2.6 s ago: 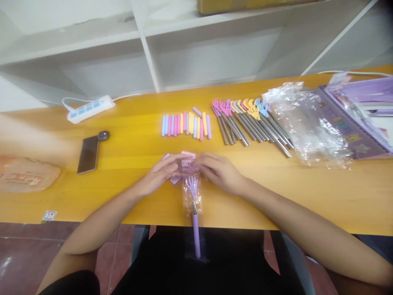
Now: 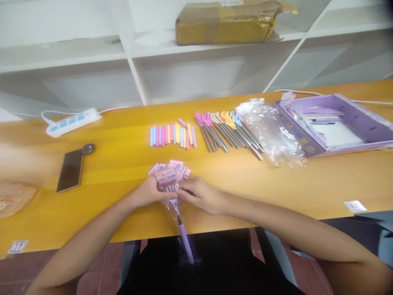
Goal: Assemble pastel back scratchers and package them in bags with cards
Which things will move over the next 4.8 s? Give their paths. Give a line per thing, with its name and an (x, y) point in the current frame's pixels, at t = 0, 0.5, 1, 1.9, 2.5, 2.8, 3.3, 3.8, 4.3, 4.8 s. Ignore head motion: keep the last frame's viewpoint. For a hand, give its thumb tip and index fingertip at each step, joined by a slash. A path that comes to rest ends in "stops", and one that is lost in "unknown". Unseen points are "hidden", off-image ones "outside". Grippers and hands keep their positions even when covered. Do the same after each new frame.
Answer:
bagged purple back scratcher with card: (177, 213) (228, 154) hidden hidden hidden hidden hidden hidden hidden hidden
telescopic metal rod with pink claw: hidden hidden hidden hidden hidden hidden hidden hidden (233, 108) (212, 129)
pink handle grip: (160, 135) (160, 135) (160, 135) (160, 135) (160, 135) (160, 135) (160, 135) (157, 129) (154, 123) (181, 160)
left hand: (179, 195)/(179, 178) (164, 177)/(170, 169) (171, 180)/(176, 184) (171, 175)/(170, 182) (170, 178)/(170, 183) (164, 171)/(165, 175) (156, 154)/(156, 141) (161, 149)/(157, 124) (159, 131)/(149, 108) (178, 161)/(181, 159)
right hand: (176, 194)/(183, 200) (227, 162)/(227, 163) unknown

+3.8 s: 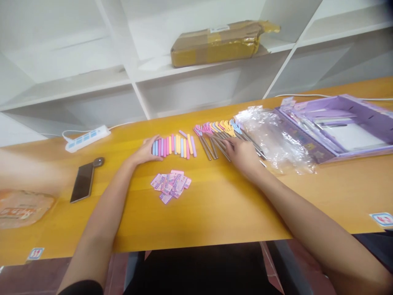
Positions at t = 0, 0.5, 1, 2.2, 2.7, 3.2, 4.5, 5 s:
telescopic metal rod with pink claw: hidden (228, 120) (209, 141) (217, 162) (216, 159) (209, 155) (198, 152) (197, 150)
pink handle grip: (159, 142) (156, 137) (180, 171) (176, 172) (175, 166) (170, 163) (163, 161) (160, 154)
left hand: (164, 160)/(160, 137) (160, 144)/(152, 123) (177, 172)/(182, 169) (180, 174)/(185, 169) (181, 172)/(184, 167) (177, 166)/(177, 163) (170, 162)/(165, 160) (162, 154)/(158, 156)
right hand: (225, 142)/(223, 145) (234, 129)/(231, 139) (203, 160)/(202, 164) (195, 161)/(195, 166) (194, 160)/(196, 168) (214, 148)/(208, 152) (213, 140)/(213, 148) (208, 148)/(211, 151)

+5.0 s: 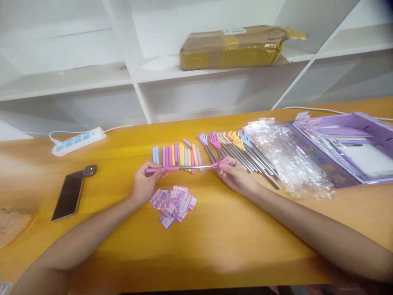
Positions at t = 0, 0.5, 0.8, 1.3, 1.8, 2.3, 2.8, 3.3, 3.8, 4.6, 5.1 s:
telescopic metal rod with pink claw: (205, 166) (203, 181) (203, 181) (204, 181) (197, 154) (196, 149) (204, 129) (210, 115) (212, 116) (229, 104) (225, 109)
pink handle grip: (163, 169) (170, 180) (171, 182) (172, 180) (171, 155) (172, 152) (157, 135) (132, 125) (134, 127) (118, 123) (126, 120)
left hand: (164, 169)/(159, 169) (173, 181)/(168, 180) (174, 183)/(170, 182) (175, 183)/(171, 181) (170, 158)/(169, 162) (173, 154)/(167, 155) (151, 136)/(149, 140) (127, 126)/(126, 127) (129, 128)/(128, 127) (116, 123)/(111, 126) (117, 123)/(120, 123)
right hand: (218, 166)/(221, 167) (210, 183)/(219, 182) (209, 183)/(220, 183) (207, 183)/(219, 183) (203, 155)/(205, 150) (206, 147)/(205, 148) (230, 123)/(234, 128) (267, 106)/(272, 109) (270, 108)/(271, 108) (311, 84)/(317, 90) (304, 99)/(309, 96)

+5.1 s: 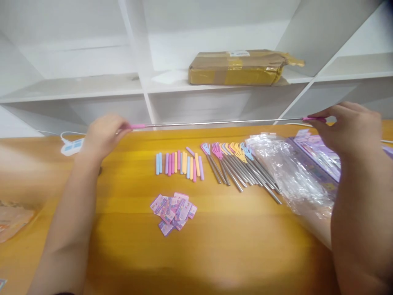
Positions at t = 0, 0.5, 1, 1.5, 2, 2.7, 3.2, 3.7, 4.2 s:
telescopic metal rod with pink claw: (228, 122) (227, 121) (226, 121) (223, 124) (200, 135) (197, 135) (197, 137) (199, 136) (210, 114)
pink handle grip: (136, 126) (133, 125) (125, 126) (130, 130) (180, 138) (173, 137) (175, 139) (178, 139) (146, 125)
left hand: (127, 128)/(130, 128) (124, 129)/(122, 138) (125, 134)/(120, 142) (129, 136)/(120, 145) (166, 146)/(164, 154) (166, 144)/(159, 153) (167, 145)/(163, 154) (166, 148)/(166, 153) (137, 132)/(139, 139)
right hand: (305, 117)/(309, 115) (307, 116)/(311, 113) (307, 114)/(312, 111) (303, 114)/(306, 114) (217, 131)/(210, 139) (207, 134)/(204, 137) (203, 135)/(210, 138) (208, 130)/(214, 138) (263, 106)/(265, 112)

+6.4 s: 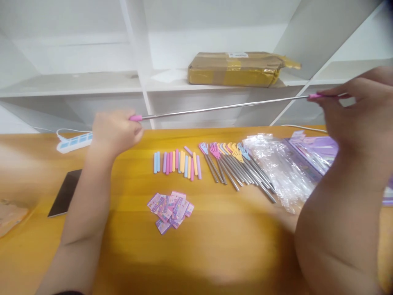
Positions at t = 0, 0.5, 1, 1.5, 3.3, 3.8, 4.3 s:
telescopic metal rod with pink claw: (230, 107) (191, 137) (190, 141) (192, 140) (227, 110) (223, 108) (221, 110)
pink handle grip: (135, 118) (170, 139) (172, 140) (172, 139) (121, 122) (118, 119) (118, 120)
left hand: (133, 127)/(126, 138) (162, 143)/(158, 153) (165, 145)/(162, 151) (170, 144)/(164, 150) (122, 124)/(105, 128) (116, 120)/(99, 125) (116, 122)/(101, 127)
right hand: (309, 100)/(321, 93) (201, 134)/(203, 141) (195, 139)/(202, 143) (198, 139)/(203, 143) (305, 93)/(322, 99) (305, 87)/(318, 94) (296, 97)/(312, 99)

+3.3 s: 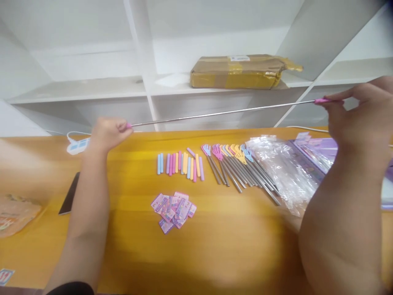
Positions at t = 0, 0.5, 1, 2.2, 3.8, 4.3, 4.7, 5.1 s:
telescopic metal rod with pink claw: (228, 112) (225, 111) (222, 112) (207, 120) (180, 137) (180, 138) (180, 133) (208, 139)
pink handle grip: (127, 125) (124, 122) (124, 123) (156, 132) hidden hidden hidden hidden
left hand: (127, 127)/(112, 131) (122, 124)/(107, 128) (122, 125)/(109, 130) (151, 135)/(147, 140) (166, 148)/(162, 149) (166, 149)/(161, 150) (171, 148)/(167, 150) (206, 175)/(209, 165)
right hand: (308, 94)/(326, 99) (308, 89)/(322, 95) (299, 98)/(315, 100) (252, 105)/(254, 114) (265, 143)/(288, 151) unknown

